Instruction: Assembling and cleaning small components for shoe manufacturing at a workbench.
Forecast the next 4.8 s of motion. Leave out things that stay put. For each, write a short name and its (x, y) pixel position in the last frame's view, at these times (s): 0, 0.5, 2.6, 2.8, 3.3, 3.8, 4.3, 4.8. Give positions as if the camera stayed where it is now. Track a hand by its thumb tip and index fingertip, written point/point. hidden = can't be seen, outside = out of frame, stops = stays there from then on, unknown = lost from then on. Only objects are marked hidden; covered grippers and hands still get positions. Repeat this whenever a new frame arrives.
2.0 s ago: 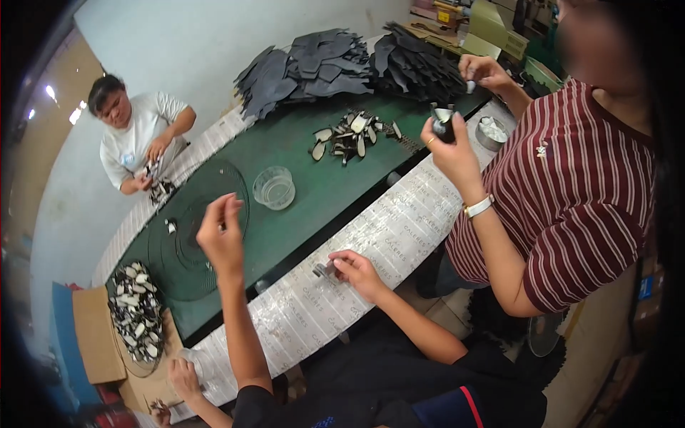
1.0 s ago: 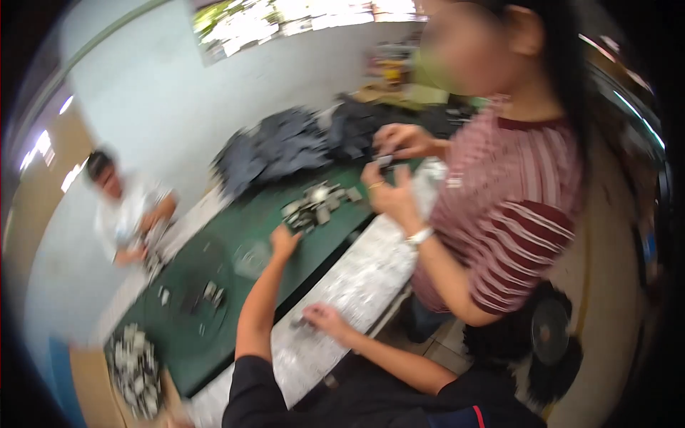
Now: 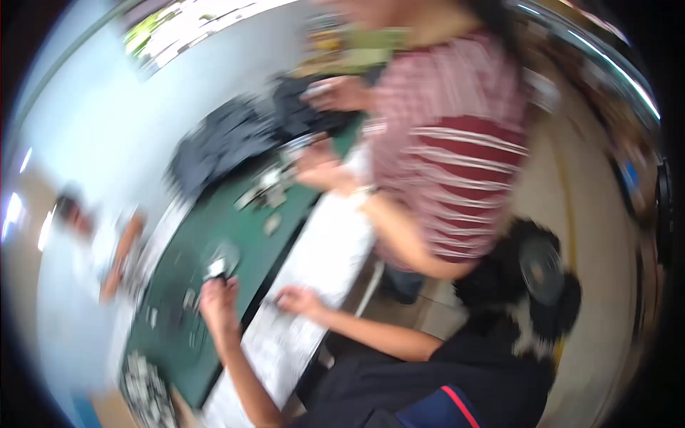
metal clip with cotton pad: (272, 304) (278, 313) (274, 371) (271, 366) (282, 356) (279, 375) (279, 356) (272, 369)
black and white shoe heel: (217, 272) (260, 352) (276, 376) stops
left hand: (217, 283)/(218, 278) (263, 362)/(262, 355) (281, 386)/(274, 372) (280, 386)/(273, 373) (271, 386)/(274, 374) (273, 383)/(275, 378) (273, 382)/(276, 377) (279, 383)/(276, 376)
right hand: (280, 301)/(276, 296) (286, 306)/(280, 301) (288, 373)/(270, 372) (286, 368)/(267, 365) (292, 354)/(278, 345) (290, 374)/(275, 366) (291, 358)/(276, 350) (286, 373)/(267, 369)

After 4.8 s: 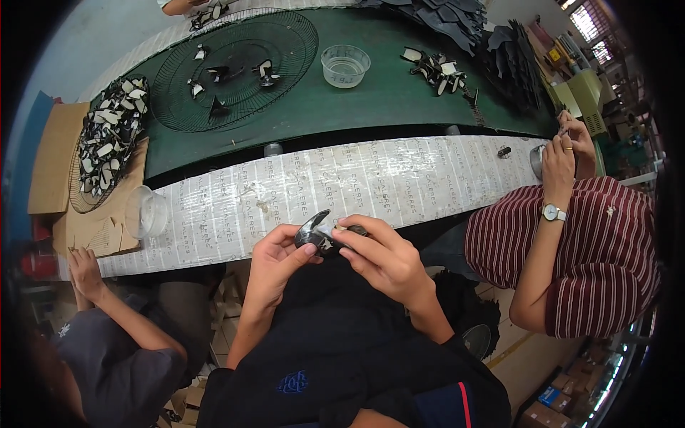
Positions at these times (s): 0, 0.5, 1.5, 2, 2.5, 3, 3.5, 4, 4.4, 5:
metal clip with cotton pad: (340, 234) (349, 220) (359, 227) (390, 167) (386, 174) (349, 215) (353, 233) (376, 168) (372, 170) (380, 125)
black and white shoe heel: (315, 233) (322, 231) (314, 232) (262, 272) (327, 235) (327, 205) (321, 212) (272, 258) (307, 205) hidden
left hand: (312, 246)/(311, 234) (309, 245)/(315, 226) (305, 243)/(312, 226) (258, 275)/(273, 258) (311, 237)/(324, 223) (314, 209)/(318, 191) (312, 221)/(314, 198) (258, 253)/(276, 235) (295, 210)/(301, 190) (356, 96)/(359, 104)
right hand: (348, 251)/(341, 231) (358, 235)/(356, 216) (382, 221)/(373, 205) (405, 168)/(399, 156) (400, 174)/(396, 163) (356, 240)/(353, 220) (375, 244)/(375, 225) (391, 168)/(387, 158) (387, 172)/(382, 163) (391, 128)/(392, 119)

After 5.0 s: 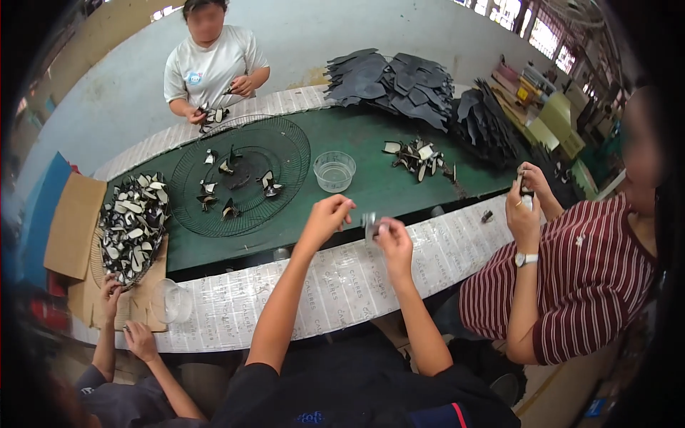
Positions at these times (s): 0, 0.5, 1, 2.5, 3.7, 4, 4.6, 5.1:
metal clip with cotton pad: (371, 226) (345, 156) (338, 162) (400, 182) (453, 195) (453, 194) (437, 178) (340, 305)
black and white shoe heel: hidden hidden hidden hidden hidden hidden (324, 290) (304, 307)
small pile of shoe heels: (418, 158) (418, 158) (418, 158) (418, 158) (399, 175) (404, 180) (396, 176) (396, 176)
left hand: (349, 205)/(352, 210) (372, 237)/(365, 245) (371, 234)/(367, 241) (369, 233)/(363, 240) (417, 168)/(411, 163) (419, 168)/(421, 160) (319, 287)/(327, 285) (298, 317)/(301, 308)
right hand: (381, 228)/(381, 219) (350, 157)/(349, 151) (344, 163)/(342, 158) (409, 179)/(406, 174) (454, 196)/(457, 187) (455, 195)/(457, 185) (444, 185)/(441, 175) (355, 307)/(351, 292)

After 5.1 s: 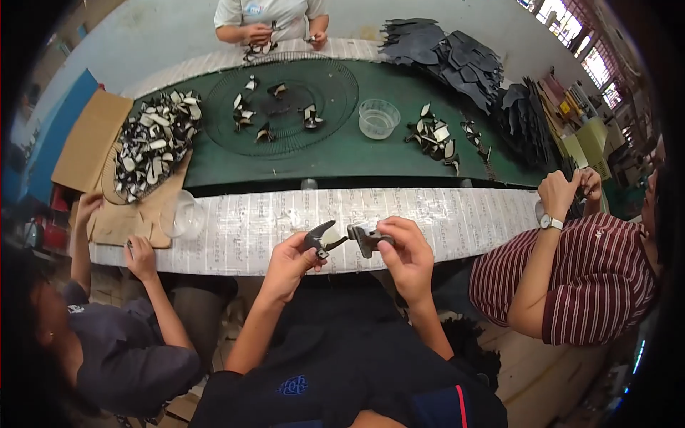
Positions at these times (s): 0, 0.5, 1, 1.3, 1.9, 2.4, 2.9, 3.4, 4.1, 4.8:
metal clip with cotton pad: (366, 239) (358, 256) (368, 264) (368, 251) (378, 239) (380, 253) (367, 254) (389, 244) (412, 235) (403, 209)
black and white shoe heel: (323, 239) (337, 249) (340, 250) (343, 250) (350, 248) (344, 249) (342, 248) (344, 246) (344, 252) (329, 265)
left hand: (316, 247)/(320, 240) (335, 258)/(339, 246) (335, 256)/(340, 246) (337, 256)/(342, 245) (342, 255)/(347, 246) (334, 251)/(341, 251) (336, 251)/(340, 251) (332, 248)/(339, 249) (335, 258)/(341, 250) (328, 262)/(343, 251)
right hand: (382, 244)/(381, 227) (365, 268)/(362, 255) (381, 263)/(377, 248) (379, 257)/(378, 241) (378, 250)/(378, 235) (389, 256)/(390, 242) (373, 260)/(374, 246) (397, 250)/(401, 236) (424, 232)/(417, 222) (417, 209)/(412, 203)

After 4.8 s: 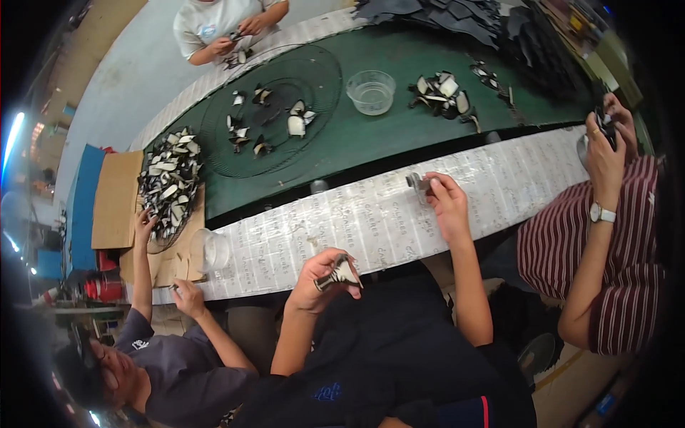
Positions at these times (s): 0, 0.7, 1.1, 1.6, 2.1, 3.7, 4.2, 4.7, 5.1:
metal clip with cotton pad: (420, 185) (372, 270) (406, 205) (408, 198) (409, 196) (405, 195) (437, 186) stops
black and white shoe heel: (340, 274) (361, 255) (359, 256) (338, 200) (268, 138) stops
black and white shoe heel: hidden hidden hidden hidden hidden hidden (423, 89) (397, 116) (354, 204)
left hand: (331, 277)/(349, 258) (352, 262)/(357, 242) (348, 271)/(351, 251) (315, 214)/(319, 197) (185, 221)/(234, 158) (314, 221)/(303, 201) (427, 105)/(425, 93) (391, 108)/(393, 111) (344, 203)/(354, 198)
right hand: (435, 182)/(429, 175) (385, 287)/(380, 275) (425, 200)/(417, 191) (422, 193)/(416, 186) (424, 191)/(417, 185) (421, 190)/(415, 184) (450, 187)/(444, 178) stops

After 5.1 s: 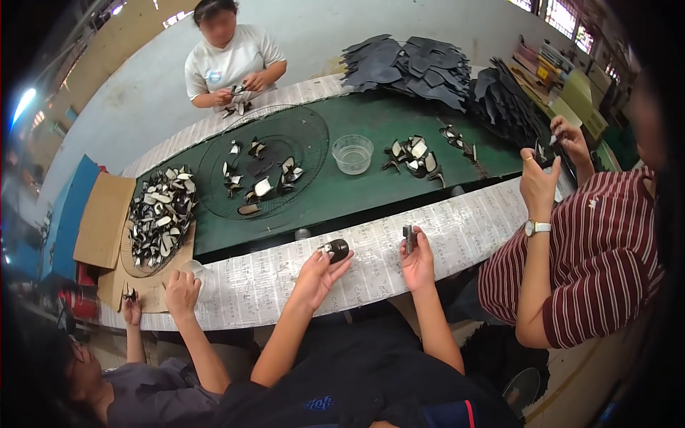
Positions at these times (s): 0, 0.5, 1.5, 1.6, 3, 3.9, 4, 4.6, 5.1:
metal clip with cotton pad: (410, 238) (408, 236) (343, 299) (337, 299) (336, 293) (347, 289) (341, 294) (354, 279) (349, 292)
black and white shoe heel: (335, 250) (316, 300) (322, 294) (322, 294) (328, 293) (329, 291) (330, 293) (335, 291) (329, 290)
left hand: (327, 249)/(335, 245) (313, 289)/(323, 292) (319, 299)/(322, 285) (320, 301)/(323, 287) (326, 301)/(329, 285) (323, 300)/(331, 288) (325, 301)/(331, 287) (326, 301)/(332, 288) (319, 298)/(329, 290)
right hand: (422, 235)/(416, 228) (420, 232)/(414, 225) (352, 309)/(348, 297) (349, 309)/(343, 298) (347, 300)/(340, 287) (358, 296)/(353, 281) (353, 301)/(347, 286) (364, 286)/(359, 273) (359, 297)/(357, 281)

